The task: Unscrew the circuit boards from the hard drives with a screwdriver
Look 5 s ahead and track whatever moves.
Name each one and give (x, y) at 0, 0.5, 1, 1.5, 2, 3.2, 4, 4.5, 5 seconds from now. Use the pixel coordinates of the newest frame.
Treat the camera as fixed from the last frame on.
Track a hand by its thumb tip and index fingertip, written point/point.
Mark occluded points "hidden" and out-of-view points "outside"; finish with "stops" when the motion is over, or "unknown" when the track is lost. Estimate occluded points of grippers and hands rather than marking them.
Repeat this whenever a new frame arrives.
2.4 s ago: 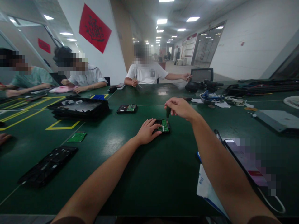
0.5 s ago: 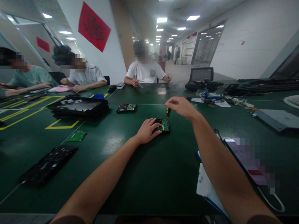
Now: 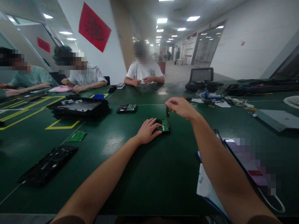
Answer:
right hand: (165, 103)/(166, 106) (167, 103)/(165, 106) (167, 102)/(166, 106) (166, 103)/(166, 106) (166, 104)/(167, 107) (166, 103)/(166, 105) (166, 103)/(165, 105) (165, 104)/(165, 107) (163, 112)/(165, 110)

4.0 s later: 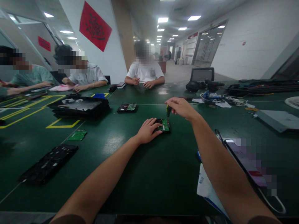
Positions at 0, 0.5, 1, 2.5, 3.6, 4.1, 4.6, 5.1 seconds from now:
yellow and black screwdriver: (169, 112) (169, 112) (169, 112) (175, 119) (167, 117) (163, 119) (166, 115) (171, 107)
hard drive with green circuit board: (162, 126) (162, 126) (162, 125) (157, 123) (154, 119) (154, 119) (155, 119) (159, 120)
left hand: (161, 132)/(162, 126) (161, 132)/(162, 126) (161, 132)/(162, 126) (163, 133)/(159, 124) (150, 126)/(153, 119) (149, 126)/(153, 119) (152, 126)/(153, 119) (157, 128)/(158, 121)
right hand: (167, 102)/(165, 105) (165, 103)/(166, 107) (164, 111)/(166, 110) (173, 123)/(176, 123) (164, 119)/(165, 120) (161, 120)/(162, 121) (165, 116)/(164, 116) (167, 107)/(168, 106)

